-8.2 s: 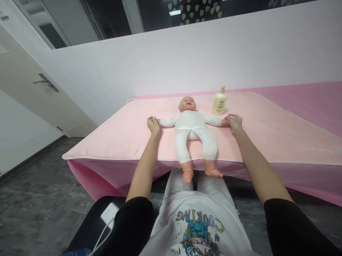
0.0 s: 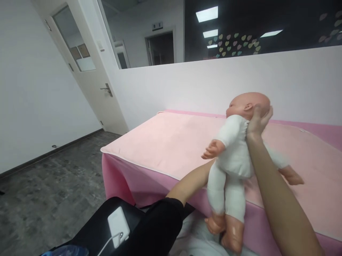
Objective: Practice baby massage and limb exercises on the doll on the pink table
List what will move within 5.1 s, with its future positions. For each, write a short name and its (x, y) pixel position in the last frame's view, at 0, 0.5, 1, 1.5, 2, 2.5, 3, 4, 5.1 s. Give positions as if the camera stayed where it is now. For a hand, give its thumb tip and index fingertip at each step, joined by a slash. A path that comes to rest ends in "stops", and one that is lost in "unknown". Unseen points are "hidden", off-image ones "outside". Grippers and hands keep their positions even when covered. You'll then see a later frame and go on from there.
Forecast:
baby doll with white cloth body: (235, 156) (218, 155) (215, 150) (216, 149) (214, 147) (220, 146) stops
right hand: (260, 107)/(270, 105) (225, 122)/(236, 124) (217, 123)/(230, 127) (227, 140)/(225, 138) (227, 143)/(227, 144) (232, 140)/(241, 136) (230, 142)/(230, 142) (222, 156)/(219, 145) (226, 154)/(225, 150)

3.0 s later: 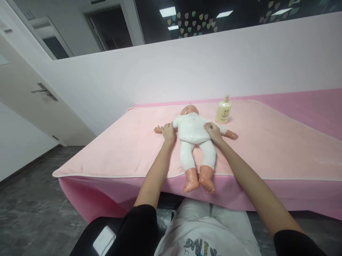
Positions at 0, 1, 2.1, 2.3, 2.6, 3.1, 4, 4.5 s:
left hand: (172, 129)/(173, 123) (177, 129)/(180, 122) (193, 131)/(195, 129) (190, 134)/(195, 130) (189, 134)/(194, 131) (191, 133)/(195, 131) (190, 127)/(191, 119) (190, 128)/(192, 127)
right hand: (204, 125)/(204, 125) (198, 142)/(195, 131) (202, 138)/(200, 135) (201, 138)/(200, 135) (203, 129)/(202, 128) (200, 130)/(196, 126) (200, 130)/(197, 128) (200, 127)/(196, 127)

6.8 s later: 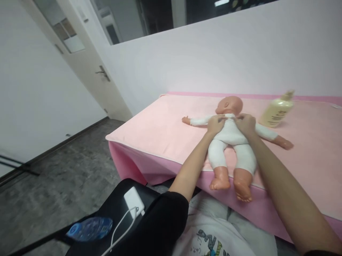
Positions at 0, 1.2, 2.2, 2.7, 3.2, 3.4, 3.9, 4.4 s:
right hand: (233, 119)/(234, 118) (243, 126)/(243, 119) unknown

